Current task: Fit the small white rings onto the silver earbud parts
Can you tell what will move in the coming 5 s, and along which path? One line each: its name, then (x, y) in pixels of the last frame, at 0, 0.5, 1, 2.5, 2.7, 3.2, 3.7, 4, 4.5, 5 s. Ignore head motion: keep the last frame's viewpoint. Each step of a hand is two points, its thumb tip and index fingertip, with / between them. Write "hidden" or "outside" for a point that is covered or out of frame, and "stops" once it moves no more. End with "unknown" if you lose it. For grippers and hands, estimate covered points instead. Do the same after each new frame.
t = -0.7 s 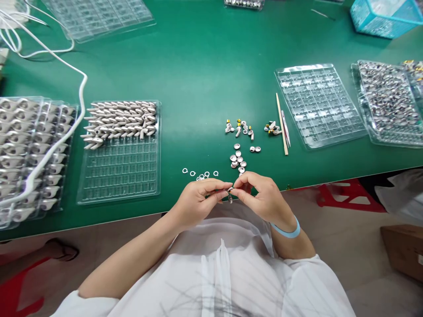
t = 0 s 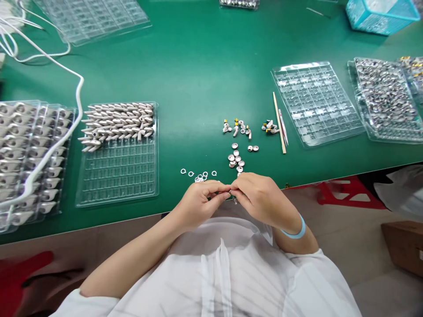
silver earbud part: (233, 195) (228, 194) (227, 189) (225, 193) (225, 193) (224, 192) (223, 190) (221, 186) (226, 184) (228, 179)
left hand: (228, 194)/(237, 193) (229, 192)/(231, 192) (226, 188)/(229, 184) (217, 191)/(233, 187) (218, 190)/(233, 188) (217, 190)/(231, 188) (225, 190)/(233, 187) (222, 183)/(226, 182) (225, 179)/(228, 175) (227, 178)/(228, 174)
right hand: (234, 189)/(236, 195) (232, 189)/(233, 193) (233, 186)/(232, 189) (229, 191)/(233, 192) (228, 190)/(233, 192) (227, 189)/(232, 190) (229, 188)/(227, 193) (233, 187)/(230, 183) (225, 190)/(229, 187) (235, 189)/(232, 180)

